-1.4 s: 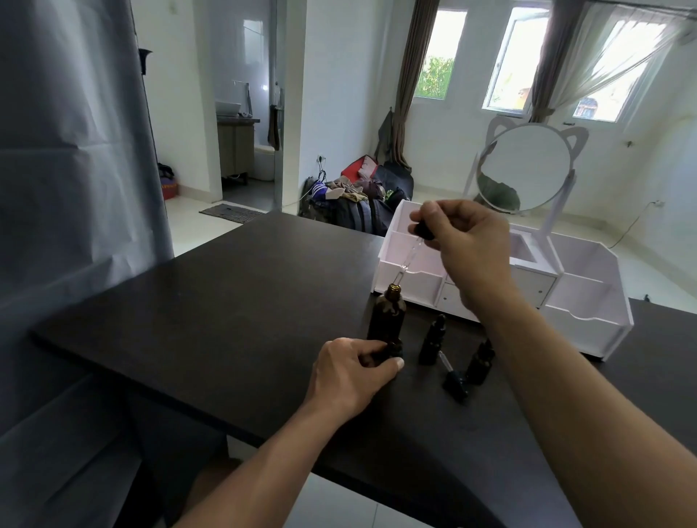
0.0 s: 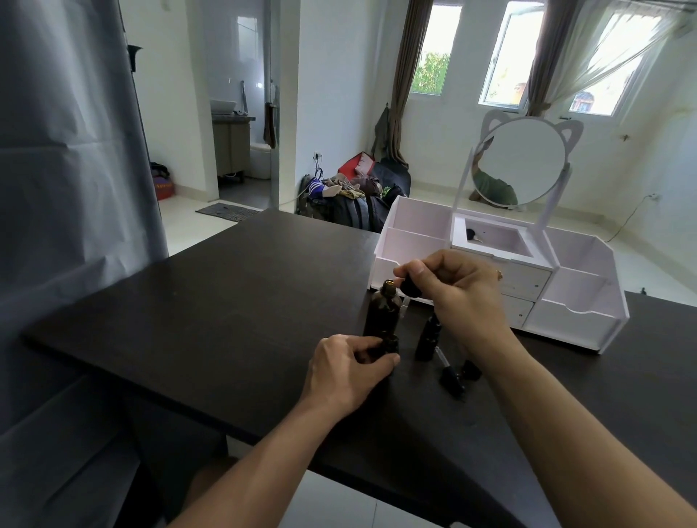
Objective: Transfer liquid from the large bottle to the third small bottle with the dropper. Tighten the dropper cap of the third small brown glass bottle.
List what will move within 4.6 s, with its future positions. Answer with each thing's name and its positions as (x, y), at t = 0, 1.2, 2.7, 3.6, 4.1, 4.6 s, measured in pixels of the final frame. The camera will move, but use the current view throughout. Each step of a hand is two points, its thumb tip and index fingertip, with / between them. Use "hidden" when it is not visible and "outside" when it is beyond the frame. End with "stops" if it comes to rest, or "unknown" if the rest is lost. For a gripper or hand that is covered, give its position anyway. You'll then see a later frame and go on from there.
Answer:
large black dropper cap: (411, 287) (412, 284) (391, 289) (392, 281) stops
small black dropper cap: (451, 379) (451, 379) (451, 379) (468, 372) (436, 335) (400, 326)
left hand: (397, 350)/(379, 329) (398, 351)/(379, 330) (397, 350)/(385, 336) (401, 358)/(382, 338) (400, 361)/(385, 342) (399, 363)/(385, 348)
right hand: (409, 264)/(406, 275) (408, 260)/(402, 270) (383, 267)/(384, 265) (456, 362)/(471, 358) (431, 342)/(426, 322) (407, 325)/(384, 307)

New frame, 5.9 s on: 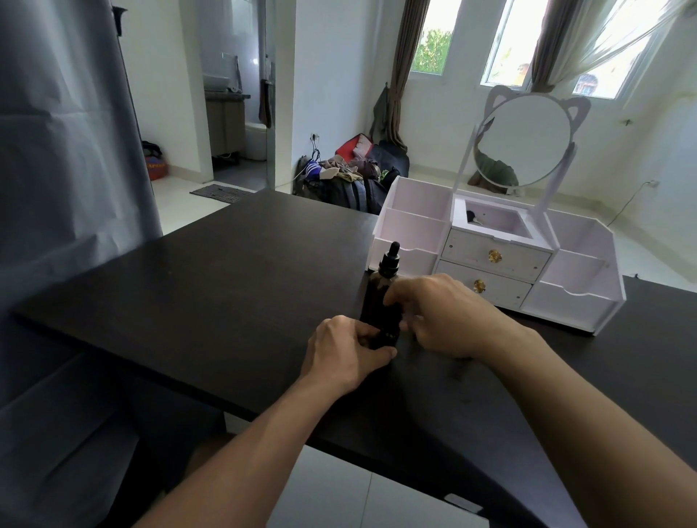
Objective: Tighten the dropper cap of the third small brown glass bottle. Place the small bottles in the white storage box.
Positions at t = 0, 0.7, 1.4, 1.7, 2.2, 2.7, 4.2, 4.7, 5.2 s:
small brown glass bottle: (382, 341) (382, 341) (382, 342) (383, 344) (385, 345) (386, 345) (468, 361) (530, 364) (530, 367)
small black dropper cap: (392, 316) (393, 317) (395, 318) (395, 320) (398, 322) (400, 322) (481, 341) (547, 344) (549, 343)
left hand: (394, 345)/(384, 332) (395, 345)/(384, 332) (397, 347)/(386, 336) (402, 350)/(386, 334) (402, 356)/(390, 346) (402, 356)/(391, 347) (486, 371)/(464, 354) (551, 369)/(518, 362) (550, 393)/(514, 370)
right hand: (400, 319)/(382, 300) (396, 320)/(383, 300) (390, 325)/(381, 294) (398, 328)/(378, 295) (394, 330)/(379, 286) (389, 333)/(383, 282) (562, 427)/(538, 367) (578, 397)/(590, 363) (580, 400)/(592, 369)

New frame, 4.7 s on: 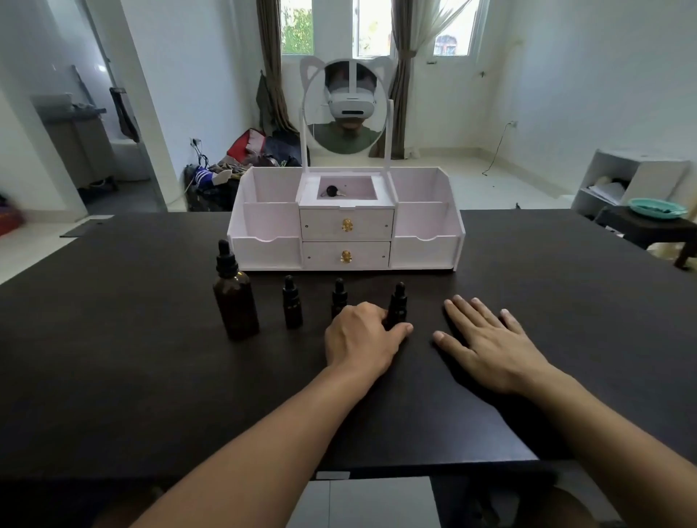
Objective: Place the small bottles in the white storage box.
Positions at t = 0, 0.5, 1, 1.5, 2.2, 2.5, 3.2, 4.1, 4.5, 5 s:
left hand: (410, 315)/(387, 317) (408, 338)/(382, 326) (313, 370)/(290, 334) (272, 349)/(214, 320) (259, 322)/(234, 298) (258, 319)/(237, 296) (257, 318)/(242, 296) (255, 316)/(240, 293) stops
right hand: (436, 332)/(447, 297) (437, 334)/(449, 302) (436, 332)/(447, 298) (416, 298)/(441, 285) (410, 293)/(442, 281) (413, 254)/(416, 246) (236, 254)/(210, 248) (215, 261)/(225, 248) (221, 263)/(215, 242) (221, 263)/(214, 246)

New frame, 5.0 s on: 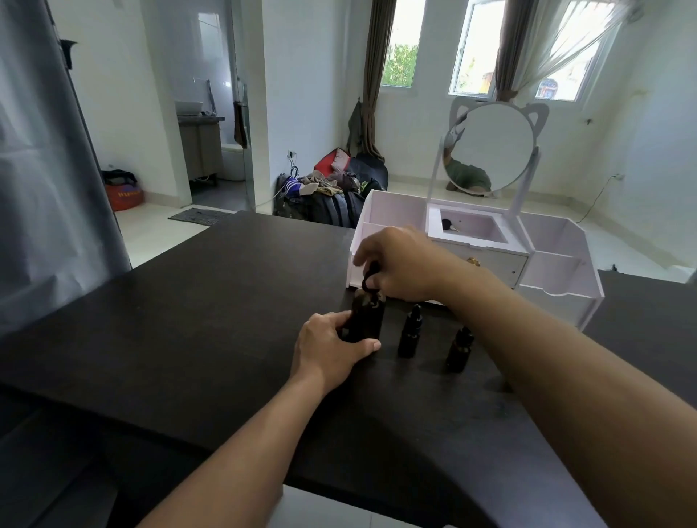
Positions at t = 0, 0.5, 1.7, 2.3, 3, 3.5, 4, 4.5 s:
large brown glass bottle: (367, 317) (366, 316) (367, 312) (388, 290) (400, 280) stops
large black dropper cap: (371, 277) (373, 276) (372, 275) (394, 257) (406, 249) stops
small brown glass bottle: (522, 374) (522, 374) (522, 374) (522, 374) (529, 368) (527, 303) (499, 230) (496, 234)
small black dropper cap: (533, 350) (533, 350) (533, 350) (533, 350) (537, 348) (544, 285) (508, 217) (500, 223)
left hand: (378, 337)/(361, 308) (380, 341)/(360, 306) (378, 332)/(357, 299) (397, 310)/(376, 290) (401, 306)/(377, 290) (398, 307)/(371, 300) stops
right hand: (363, 280)/(357, 263) (372, 278)/(358, 279) (408, 253)/(404, 239) (535, 335)/(519, 329) (549, 375)/(516, 338) (517, 300)/(517, 283) (495, 229)/(498, 214) (491, 228)/(491, 218)

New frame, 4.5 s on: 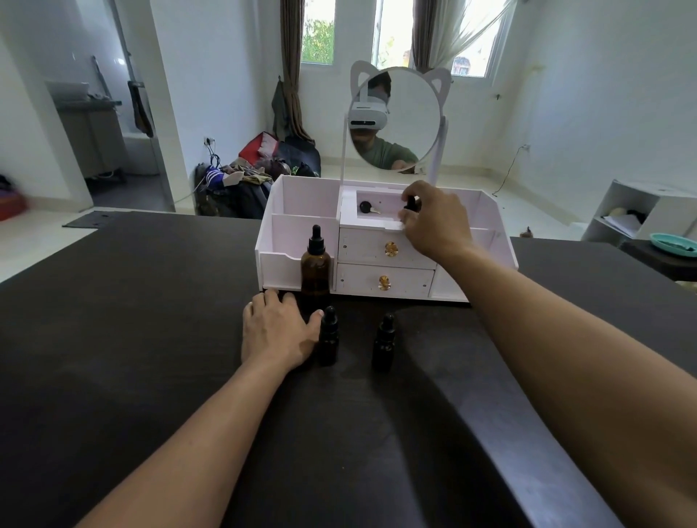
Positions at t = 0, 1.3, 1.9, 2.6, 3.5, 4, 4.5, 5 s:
small brown dropper bottle: (384, 343) (384, 343) (385, 306) (384, 206) stops
left hand: (318, 307)/(291, 302) (319, 308)/(291, 306) (317, 307)/(292, 304) (318, 306)/(293, 302) (319, 306)/(294, 302) (318, 307)/(293, 302) (310, 311)/(290, 296) (306, 315)/(288, 289)
right hand: (404, 208)/(404, 197) (392, 308)/(375, 282) (382, 306)/(373, 284) (378, 213)/(375, 199) (383, 215)/(379, 197) (386, 206)/(389, 178) (347, 345)/(332, 298) (320, 327)/(321, 299)

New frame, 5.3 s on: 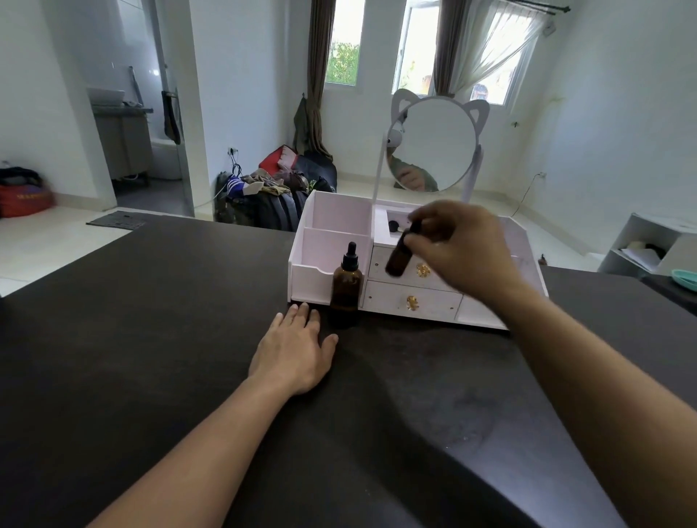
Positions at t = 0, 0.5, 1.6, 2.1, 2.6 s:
small brown dropper bottle: (402, 251) (398, 223) stops
left hand: (335, 329)/(316, 301) (335, 329)/(316, 301) (335, 328)/(317, 300) (335, 329)/(316, 302) (347, 379)/(321, 332)
right hand: (407, 237)/(406, 216) (399, 216)/(398, 207) (421, 224)/(411, 193) (444, 327)/(441, 302) (468, 415)/(469, 364)

